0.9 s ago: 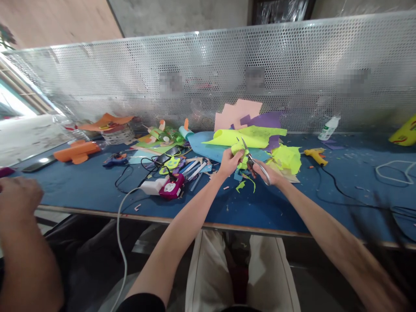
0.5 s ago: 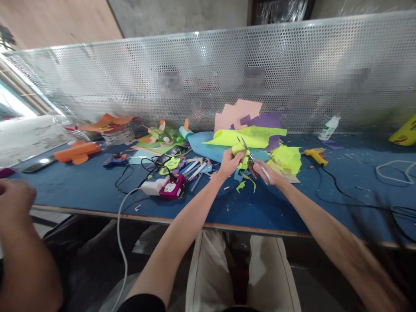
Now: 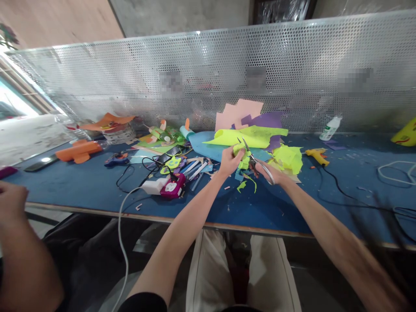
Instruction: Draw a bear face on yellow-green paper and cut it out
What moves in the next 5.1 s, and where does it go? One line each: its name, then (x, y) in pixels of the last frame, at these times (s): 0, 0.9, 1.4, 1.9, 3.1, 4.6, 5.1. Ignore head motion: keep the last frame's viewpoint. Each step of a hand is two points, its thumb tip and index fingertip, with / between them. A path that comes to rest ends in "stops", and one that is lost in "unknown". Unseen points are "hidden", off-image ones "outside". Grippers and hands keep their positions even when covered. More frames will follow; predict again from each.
metal scissors: (252, 159) (254, 160) (254, 159) (254, 159) (254, 159) (257, 159) (273, 142)
left hand: (245, 149)/(239, 158) (245, 151)/(240, 159) (245, 151)/(239, 159) (247, 152)/(241, 160) (246, 147)/(242, 154) (248, 150)/(243, 152) (250, 150)/(247, 152)
right hand: (252, 166)/(253, 172) (256, 164)/(254, 173) (255, 163)/(257, 173) (253, 167)/(256, 170) (250, 164)/(254, 172) (252, 165)/(262, 170) (257, 151)/(261, 153)

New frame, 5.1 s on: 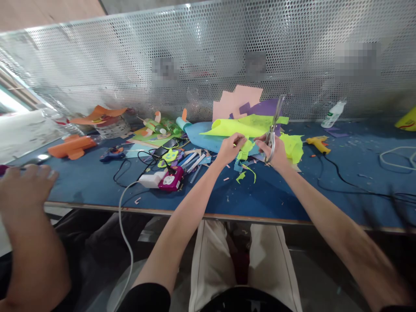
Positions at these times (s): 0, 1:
left hand: (248, 139)/(245, 142) (253, 143)/(249, 150)

